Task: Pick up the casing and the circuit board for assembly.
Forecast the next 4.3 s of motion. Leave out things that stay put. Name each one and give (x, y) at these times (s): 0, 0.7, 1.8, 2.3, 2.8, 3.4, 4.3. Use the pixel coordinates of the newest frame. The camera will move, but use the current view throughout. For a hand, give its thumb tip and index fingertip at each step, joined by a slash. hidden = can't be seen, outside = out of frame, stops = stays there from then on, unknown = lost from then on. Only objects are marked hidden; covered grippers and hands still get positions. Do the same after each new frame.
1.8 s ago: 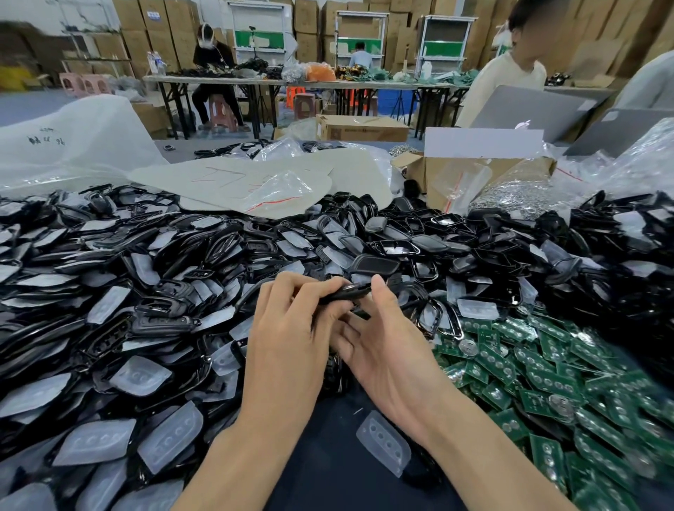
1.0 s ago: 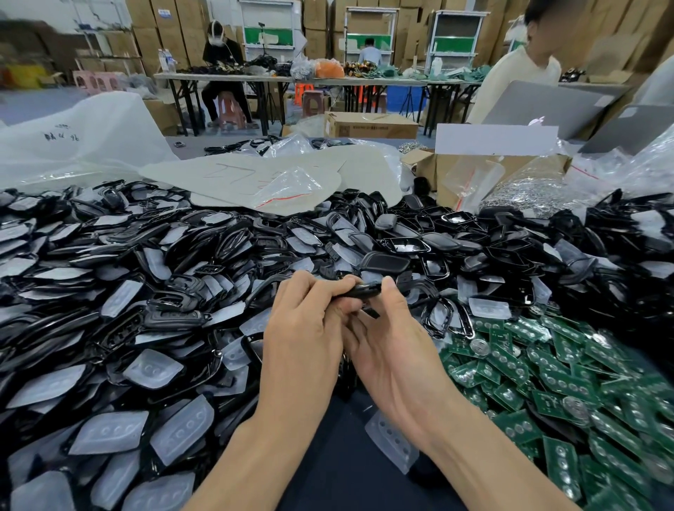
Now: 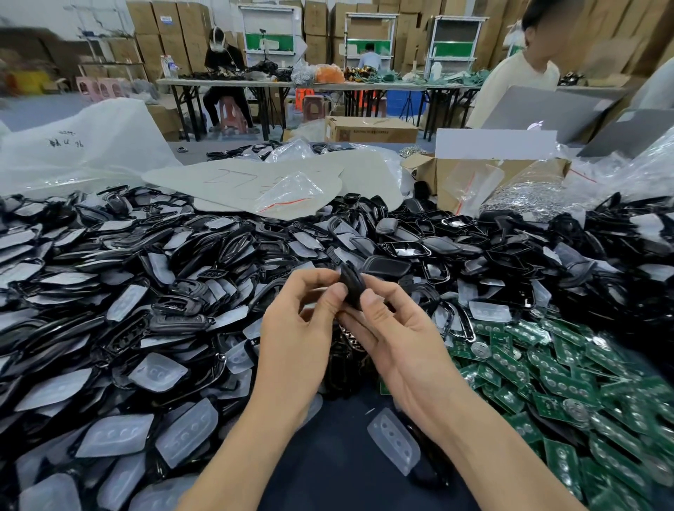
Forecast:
assembled black key fob: (352, 283) (362, 289) (340, 311) (341, 314) (352, 286) (357, 289) (353, 298)
left hand: (338, 285)/(343, 276) (361, 297)/(368, 270) (335, 280)/(358, 288) (335, 282)/(343, 300) (343, 292)/(339, 268) (358, 291)/(360, 278) (350, 302)/(360, 289)
right hand: (364, 296)/(352, 280) (371, 290)/(376, 284) (347, 311)/(345, 280) (345, 312)/(353, 285) (366, 300)/(367, 282) (385, 282)/(371, 276) (365, 302)/(382, 295)

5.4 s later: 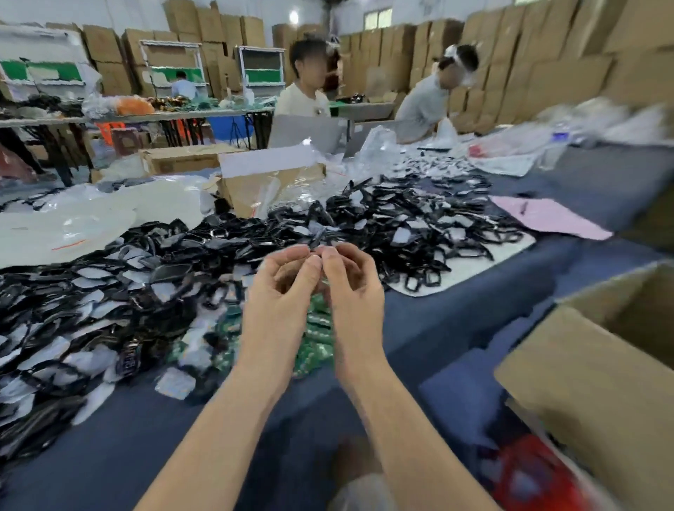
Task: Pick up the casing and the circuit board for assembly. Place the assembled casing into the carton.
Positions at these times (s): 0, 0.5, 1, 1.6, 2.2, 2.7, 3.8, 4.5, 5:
assembled black key fob: (318, 254) outside hidden hidden hidden hidden hidden hidden hidden
black key fob back casing: hidden hidden hidden hidden hidden hidden (246, 248) (260, 246) (204, 252)
left hand: (317, 260)/(310, 252) outside/(641, 254) (463, 244)/(450, 226) (144, 323)/(147, 307) (161, 322)/(160, 307) (149, 279)/(150, 268) (202, 290)/(207, 278) (232, 313)/(232, 322) (149, 282)/(163, 288)
right hand: (326, 253)/(329, 249) outside (478, 250)/(451, 254) (210, 284)/(199, 271) (203, 277)/(190, 272) (204, 269)/(192, 262) (248, 240)/(233, 236) (255, 243)/(249, 242) (206, 257)/(207, 239)

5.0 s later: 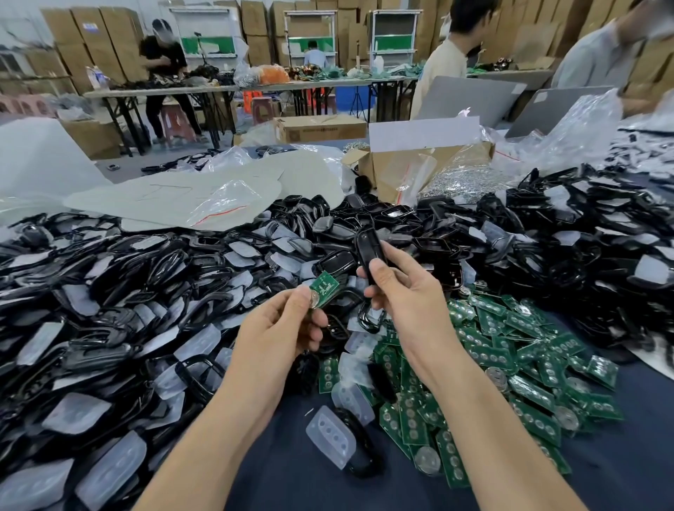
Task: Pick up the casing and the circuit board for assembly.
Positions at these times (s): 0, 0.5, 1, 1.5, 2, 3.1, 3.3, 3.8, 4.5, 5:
black key fob back casing: (369, 254) (345, 267) (329, 275) (318, 286) (312, 290) (316, 293) (316, 294) (417, 240) (297, 352) (242, 498)
green circuit board: (323, 288) (308, 281) (307, 286) (311, 293) (309, 294) (317, 293) (317, 295) (421, 236) (293, 352) (239, 500)
left hand: (307, 286)/(327, 303) (295, 286)/(312, 282) (297, 287)/(293, 275) (302, 290)/(299, 280) (298, 288)/(292, 282) (311, 292)/(308, 283) (314, 291)/(313, 271) (332, 307)/(335, 301) (234, 289)/(247, 288) (7, 334)/(18, 338)
right hand: (370, 261)/(374, 237) (350, 278)/(352, 251) (344, 283)/(337, 267) (330, 297)/(324, 276) (323, 301)/(317, 282) (314, 304)/(315, 293) (311, 303)/(311, 290) (411, 241)/(413, 236) (301, 346)/(275, 331) (224, 481)/(221, 447)

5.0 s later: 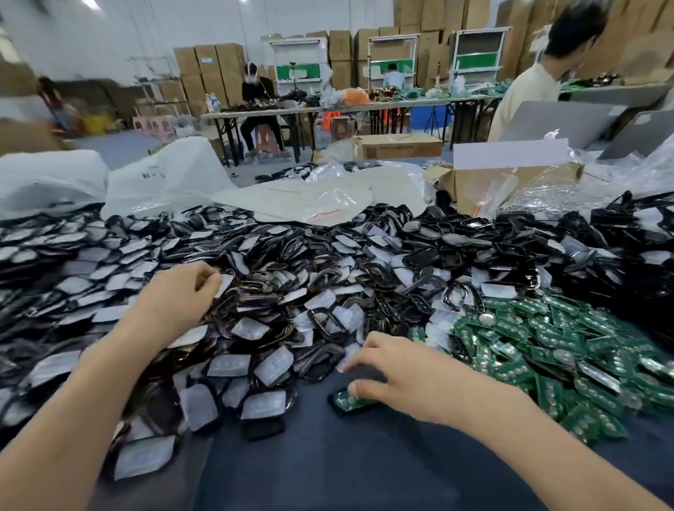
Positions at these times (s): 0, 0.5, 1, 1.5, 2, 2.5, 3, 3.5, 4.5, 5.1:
black key fob back casing: (356, 399) (357, 399) (357, 399) (357, 399) (357, 399) (357, 399) (357, 399) (357, 399) (394, 293) (443, 277)
green circuit board: (355, 399) (355, 398) (355, 398) (355, 398) (355, 398) (355, 398) (355, 398) (355, 398) (393, 293) (444, 277)
key fob front casing with gray button pad: (221, 284) (220, 284) (254, 264) (378, 285) (399, 287) (402, 295) (400, 302) (362, 282) (363, 280) (368, 281)
left hand: (216, 273)/(217, 279) (218, 276)/(207, 293) (256, 268)/(248, 264) (382, 286)/(384, 278) (387, 279)/(411, 272) (389, 292)/(411, 282) (390, 302)/(398, 301) (355, 280)/(359, 278) (358, 280)/(359, 277) (364, 280)/(365, 278)
right hand: (346, 384)/(339, 368) (261, 284)/(253, 285) (293, 261)/(286, 249) (388, 279)/(384, 276) (408, 282)/(400, 278) (410, 288)/(405, 285) (414, 285)/(407, 275) (383, 330)/(375, 327) (394, 284)/(399, 271) (443, 271)/(443, 257)

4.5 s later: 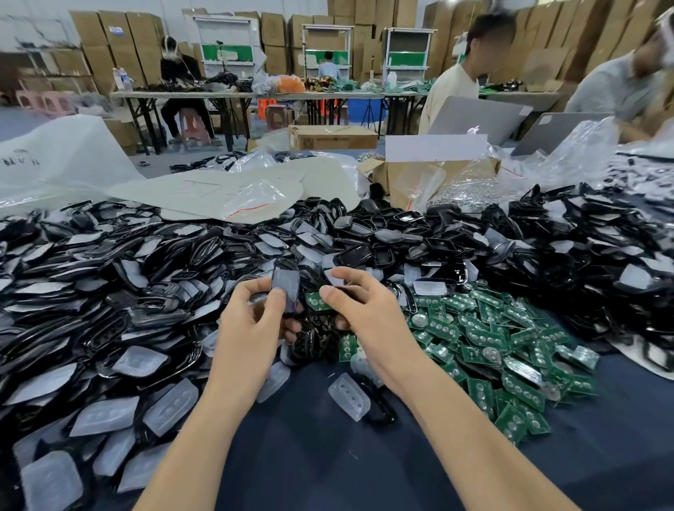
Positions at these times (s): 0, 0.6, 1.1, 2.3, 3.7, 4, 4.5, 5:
black key fob back casing: (321, 301) (374, 279) (364, 280) (335, 300) (330, 308) (331, 306) (337, 297) (341, 290)
green circuit board: (319, 301) (375, 279) (365, 280) (334, 301) (327, 310) hidden hidden hidden
key fob front casing with gray button pad: (284, 288) (291, 289) (301, 288) (295, 292) (313, 300) (318, 297) (332, 295) (338, 286)
left hand: (279, 289)/(281, 284) (285, 289)/(287, 285) (294, 287)/(299, 285) (287, 289)/(290, 285) (310, 306)/(306, 304) (316, 308)/(311, 302) (321, 309)/(332, 290) (323, 302)/(323, 290)
right hand: (320, 290)/(326, 275) (373, 272)/(374, 257) (367, 274)/(362, 256) (330, 297)/(333, 266) (327, 302)/(311, 295) (324, 299)/(313, 290) (329, 292)/(325, 284) (345, 282)/(333, 271)

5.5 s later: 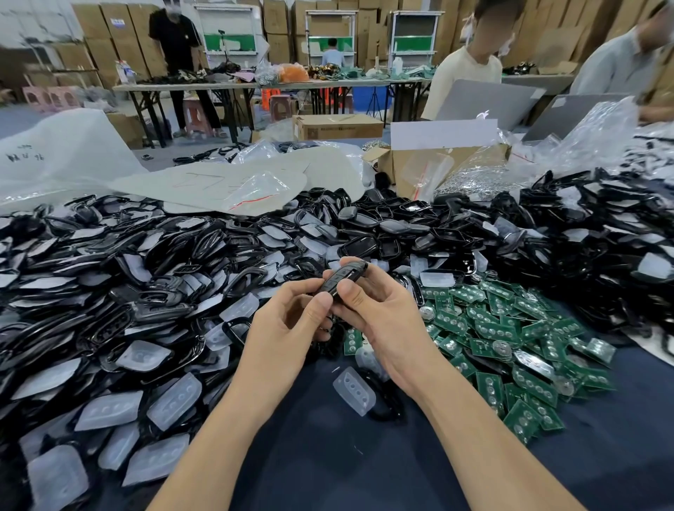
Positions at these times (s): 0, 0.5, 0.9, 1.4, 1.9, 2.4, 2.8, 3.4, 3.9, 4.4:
black key fob back casing: (344, 281) (342, 281) (338, 286) (325, 285) (326, 291) (329, 292) (326, 286) (323, 285) (328, 283) (322, 286)
key fob front casing with gray button pad: (342, 277) (340, 277) (337, 282) (324, 280) (326, 286) (329, 287) (325, 280) (323, 279) (326, 277) (322, 280)
left hand: (323, 297)/(327, 284) (326, 298)/(327, 285) (311, 292)/(337, 299) (304, 283)/(319, 271) (301, 281)/(312, 280) (305, 288)/(319, 294) (299, 284)/(307, 274) (297, 286)/(304, 274) (306, 285)/(315, 274) (311, 285)/(324, 266)
right hand: (340, 277)/(336, 259) (332, 282)/(335, 259) (325, 295)/(328, 256) (346, 274)/(331, 258) (326, 294)/(325, 260) (332, 292)/(328, 265) (338, 282)/(332, 261) stops

